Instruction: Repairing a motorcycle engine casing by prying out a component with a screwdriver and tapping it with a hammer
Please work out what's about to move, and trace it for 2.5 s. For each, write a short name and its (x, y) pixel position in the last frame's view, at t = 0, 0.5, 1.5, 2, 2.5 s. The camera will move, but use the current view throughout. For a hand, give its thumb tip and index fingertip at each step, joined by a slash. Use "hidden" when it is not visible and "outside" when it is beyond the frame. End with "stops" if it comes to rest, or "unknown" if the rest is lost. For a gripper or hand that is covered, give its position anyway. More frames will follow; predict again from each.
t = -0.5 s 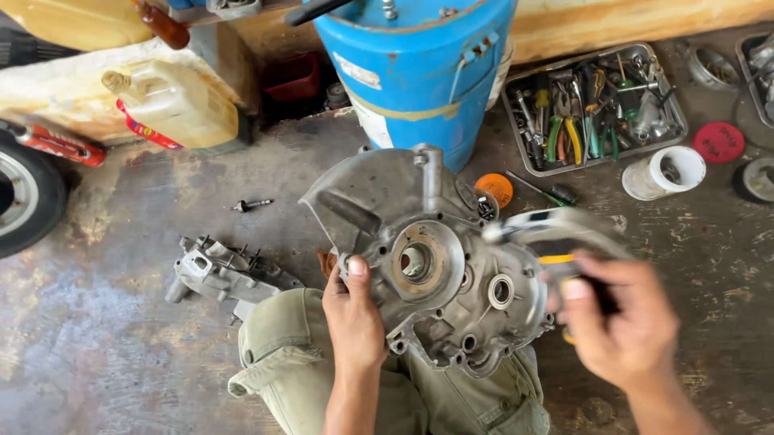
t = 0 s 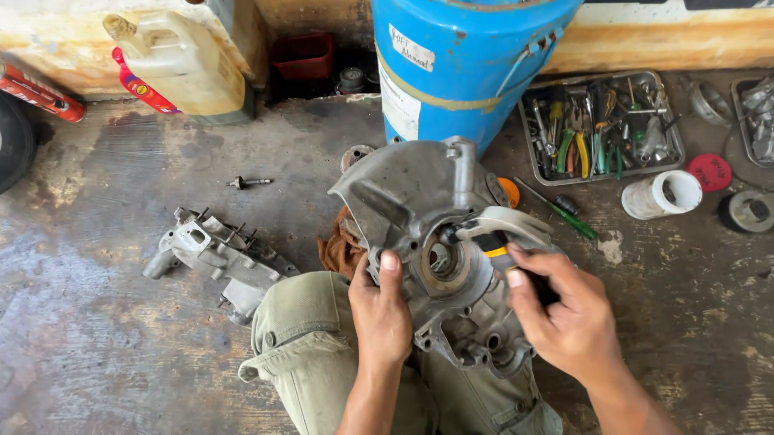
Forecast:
grey metal engine casing half: (445, 263) (443, 262) (452, 257) (445, 287) (442, 291)
claw hammer with black and yellow handle: (497, 253) (536, 248) (583, 250) (667, 245) (641, 245)
left hand: (389, 255)/(403, 258) (387, 256)/(402, 256) (377, 250)/(400, 243) (338, 236)/(365, 228) (345, 245)/(343, 273)
right hand: (509, 283)/(512, 262) (546, 280)/(555, 256) (596, 278)/(608, 255) (655, 274)/(661, 230) (619, 264)/(624, 246)

